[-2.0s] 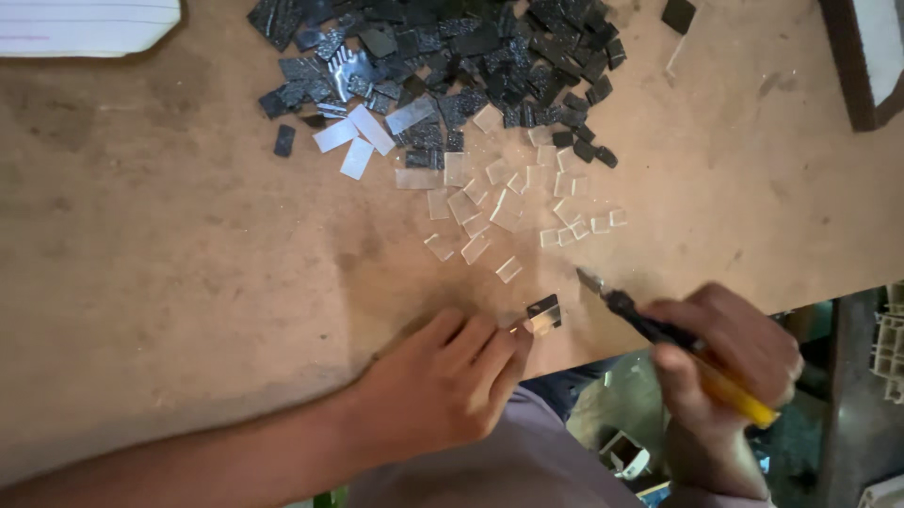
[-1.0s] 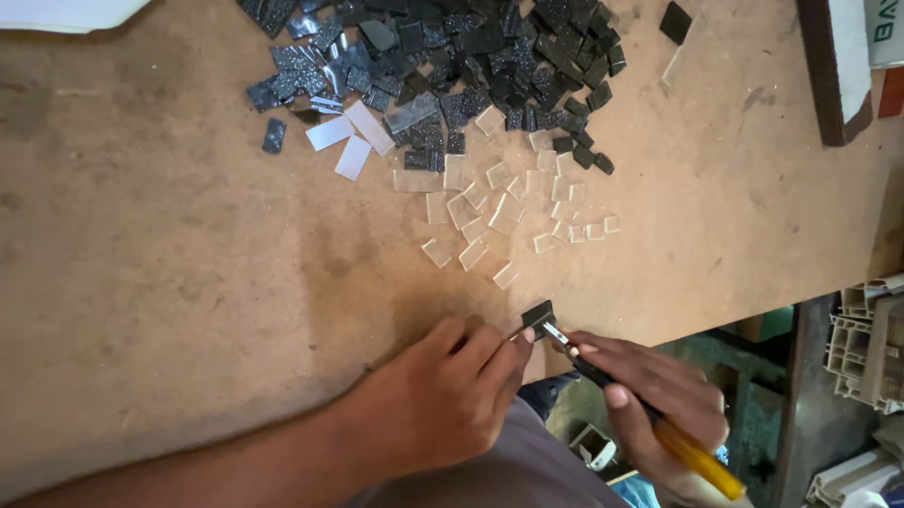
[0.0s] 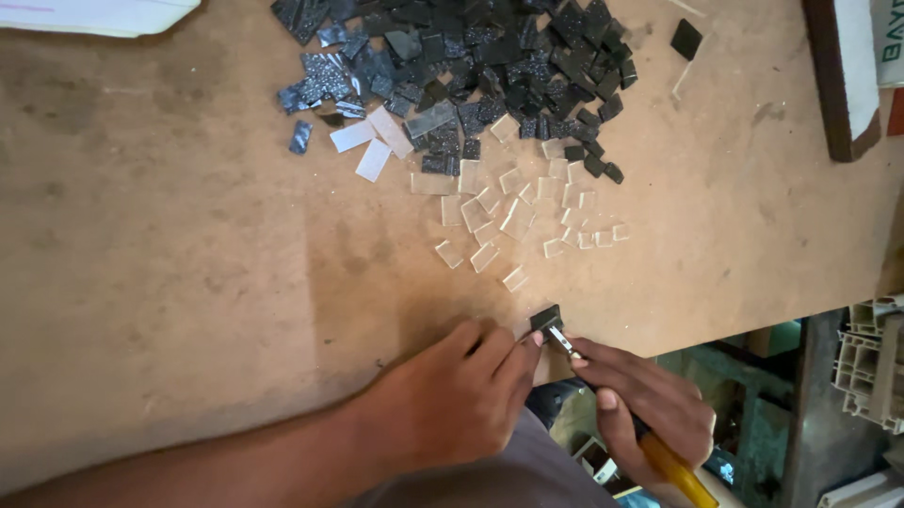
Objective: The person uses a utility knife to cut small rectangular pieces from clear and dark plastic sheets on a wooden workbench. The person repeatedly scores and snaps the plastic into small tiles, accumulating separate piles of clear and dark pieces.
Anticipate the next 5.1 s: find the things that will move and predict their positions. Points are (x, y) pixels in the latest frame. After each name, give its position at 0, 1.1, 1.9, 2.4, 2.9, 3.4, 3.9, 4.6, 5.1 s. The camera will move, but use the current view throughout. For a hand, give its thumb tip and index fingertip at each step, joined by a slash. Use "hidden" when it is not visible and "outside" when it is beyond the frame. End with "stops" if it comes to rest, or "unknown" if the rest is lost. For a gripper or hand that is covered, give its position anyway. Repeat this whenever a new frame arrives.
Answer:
yellow and black handled cutter: (630, 418) (654, 436) (632, 439) (637, 442) (646, 454) (625, 439) (618, 454) (630, 455) (619, 439)
long clear strip: (540, 330) (539, 353) (542, 344) (539, 341) (535, 352) (539, 348) (536, 352) (543, 352) (544, 344)
left hand: (501, 401)/(522, 345) (500, 393)/(498, 369) (500, 393)/(504, 358) (501, 384)/(502, 356) (480, 408)/(491, 368) (494, 398)/(493, 371) (491, 393)/(496, 367) (500, 395)/(495, 371) (491, 397)/(499, 363)
right hand: (602, 376)/(587, 361) (637, 401)/(614, 376) (603, 391)/(594, 378) (605, 398)/(591, 386) (621, 410)/(604, 391) (600, 396)/(585, 380) (593, 401)/(579, 387) (606, 408)/(587, 392) (595, 391)/(581, 379)

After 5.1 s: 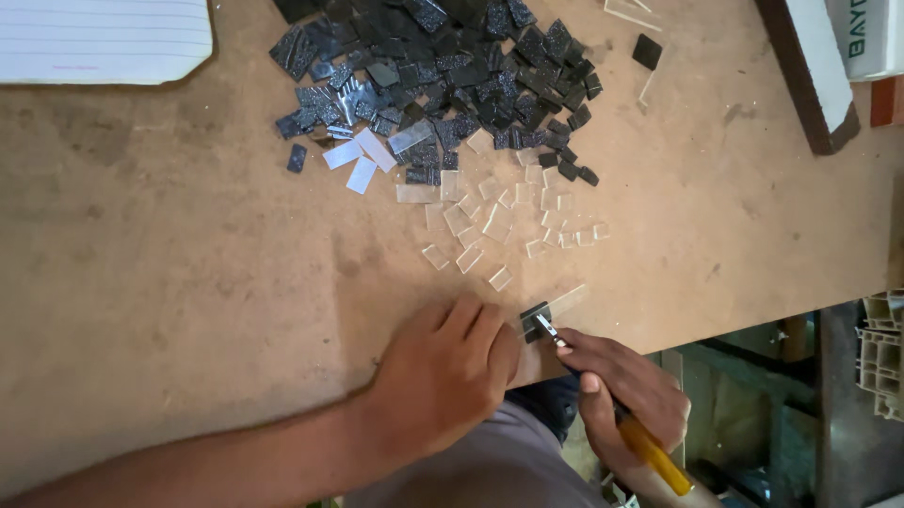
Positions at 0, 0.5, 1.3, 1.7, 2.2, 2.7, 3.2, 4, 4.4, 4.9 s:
yellow and black handled cutter: (613, 405) (609, 413) (605, 418) (606, 413) (605, 412) (603, 411) (601, 420) (640, 414) (624, 388) (618, 372)
long clear strip: (534, 319) (535, 316) (536, 322) (542, 316) (547, 311) (547, 311) (544, 307) (532, 334) (531, 338) (526, 328)
left hand: (488, 373)/(492, 339) (488, 367)/(489, 341) (498, 372)/(497, 343) (489, 375)/(499, 338) (488, 370)/(503, 330) (491, 367)/(500, 331) (492, 361)/(496, 335) (509, 361)/(491, 343) (503, 362)/(495, 350) (511, 374)/(544, 317)
right hand: (587, 361)/(573, 351) (581, 365)/(567, 352) (580, 377)/(566, 364) (578, 367)/(566, 354) (575, 364)/(565, 354) (577, 362)/(564, 352) (575, 371)/(559, 358) (652, 443)/(636, 382) (631, 399)/(649, 376) (625, 387)/(640, 369)

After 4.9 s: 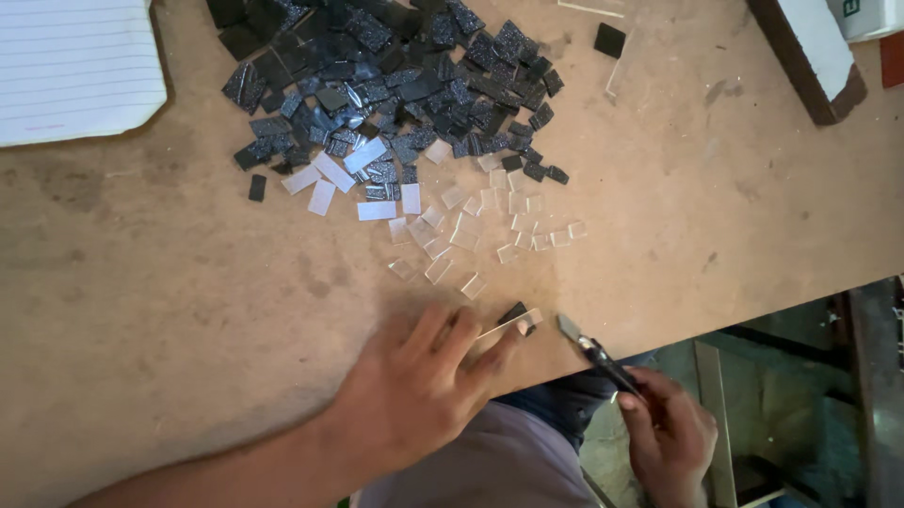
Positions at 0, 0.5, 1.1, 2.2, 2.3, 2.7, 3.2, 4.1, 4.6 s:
yellow and black handled cutter: (616, 373) (591, 379) (593, 383) (570, 370) (599, 388) (575, 372) (574, 369) (600, 383) (564, 381)
left hand: (481, 383)/(508, 324) (470, 384)/(505, 321) (469, 383)/(504, 319) (466, 384)/(495, 318) (466, 383)/(495, 320) (468, 384)/(503, 320) (476, 388)/(506, 319) (475, 387)/(502, 324) (471, 375)/(467, 358)
right hand: (623, 388)/(639, 369) (614, 401)/(604, 384) (614, 401)/(612, 384) (600, 399)/(600, 386) (610, 399)/(608, 386) (598, 399)/(603, 384) (595, 398)/(602, 385) (625, 420)/(630, 403) (572, 412)/(594, 387)

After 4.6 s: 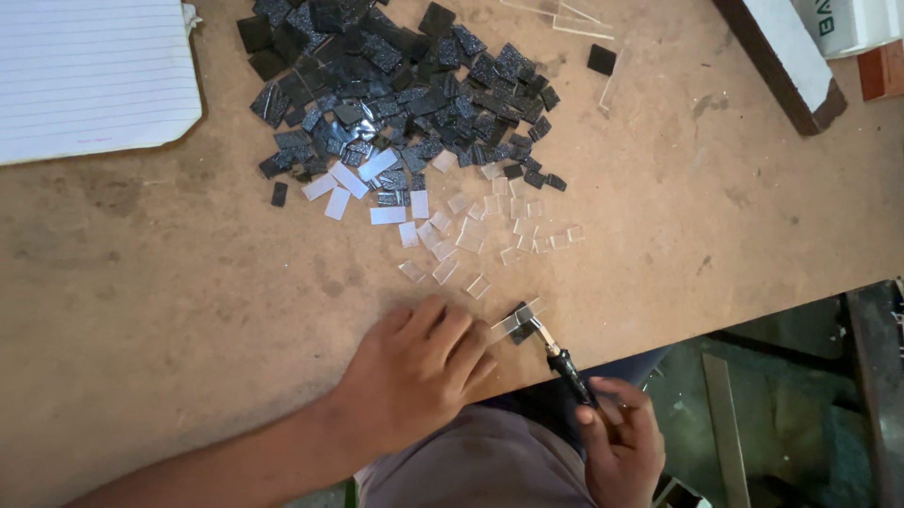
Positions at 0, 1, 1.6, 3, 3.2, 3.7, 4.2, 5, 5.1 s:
yellow and black handled cutter: (572, 378) (574, 377) (575, 371) (610, 390) (594, 376) (575, 367) (596, 384) (563, 391) (570, 378)
long clear strip: (496, 332) (489, 333) (521, 321) (521, 319) (520, 321) (512, 326) (511, 327) (501, 335) (499, 338)
left hand: (479, 365)/(475, 348) (481, 350)/(471, 342) (486, 366)/(519, 318) (495, 371)/(508, 315) (491, 373)/(506, 316) (488, 378)/(501, 324) (499, 379)/(516, 319) (491, 350)/(478, 344) (491, 351)/(478, 346)
right hand: (580, 408)/(601, 384) (580, 401)/(602, 385) (582, 397)/(599, 379) (608, 405)/(626, 391) (604, 408)/(619, 394) (588, 406)/(606, 396) (604, 413)/(624, 402) (576, 413)/(596, 403) (583, 403)/(602, 393)

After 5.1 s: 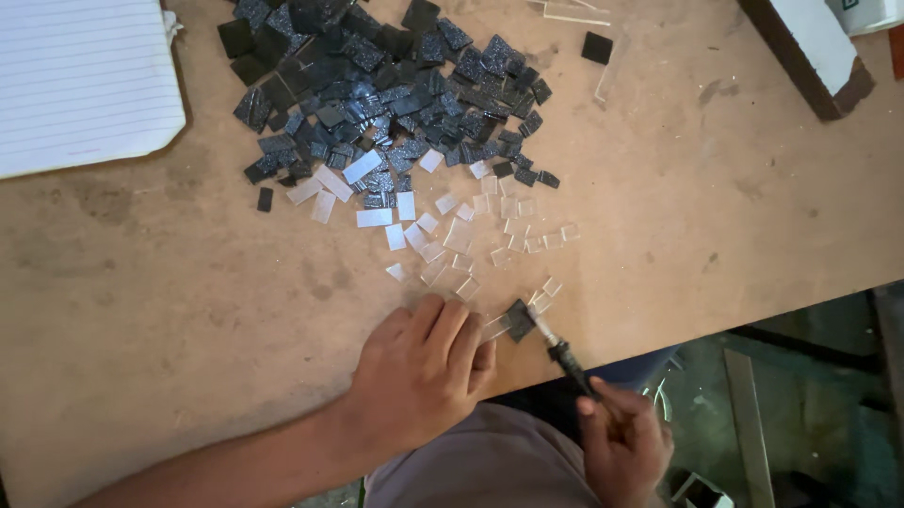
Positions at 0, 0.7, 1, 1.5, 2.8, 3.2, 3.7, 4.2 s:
yellow and black handled cutter: (573, 371) (583, 371) (580, 366) (582, 365) (613, 359) (615, 379) (602, 379) (590, 376)
long clear strip: (492, 329) (519, 317) (514, 318) (520, 313) (519, 319) (518, 315) (510, 317) hidden
left hand: (483, 342)/(469, 336) (512, 349)/(498, 318) (475, 374)/(503, 317) (476, 368)/(510, 313) (475, 376)/(504, 316) (473, 370)/(502, 313) (472, 372)/(505, 316) (470, 367)/(473, 331)
right hand: (586, 397)/(606, 387) (594, 398)/(612, 390) (592, 393)/(609, 385) (593, 392)/(610, 384) (621, 390)/(639, 380) (617, 400)/(632, 389) (613, 404)/(635, 390) (604, 393)/(610, 365)

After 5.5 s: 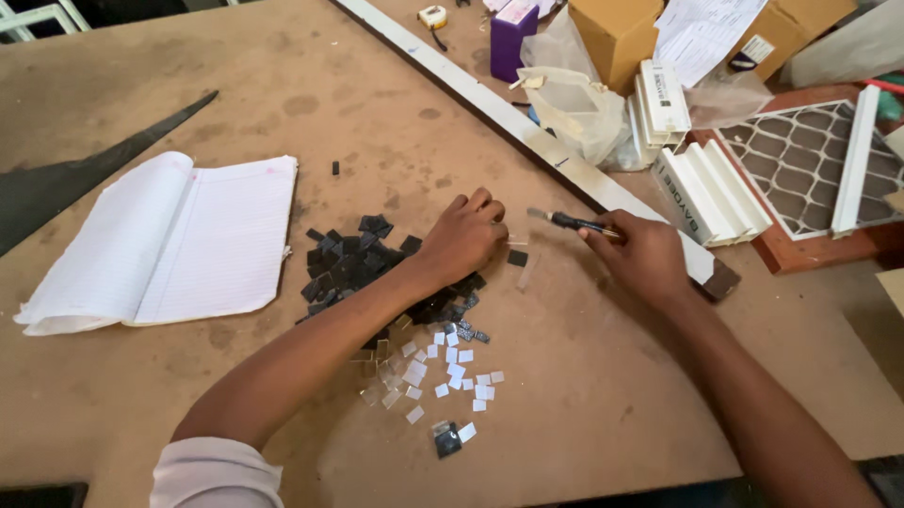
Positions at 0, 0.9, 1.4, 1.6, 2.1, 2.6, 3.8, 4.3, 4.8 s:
yellow and black handled cutter: (582, 224) (583, 286) (473, 371) (504, 354) (578, 432) (594, 427) hidden (671, 476) (582, 491)
dark square tile: (448, 442) (448, 442) (393, 388) (382, 367) (409, 396) (467, 454) hidden (427, 445) (427, 445)
short clear strip: (497, 230) (378, 411) (366, 426) (366, 426) (366, 426) (366, 426) hidden (365, 431) (391, 436)
left hand: (497, 241)/(496, 238) (369, 429)/(360, 425) (376, 449)/(372, 432) (371, 437)/(363, 424) (404, 468)/(408, 426) (432, 479)/(436, 471) (393, 466)/(405, 452) (389, 471)/(384, 441) (397, 493)/(400, 461)
right hand: (582, 233)/(599, 222) (597, 296)/(600, 302) (491, 379)/(477, 359) (518, 361)/(516, 336) (593, 445)/(600, 419) (609, 438)/(615, 421) unknown

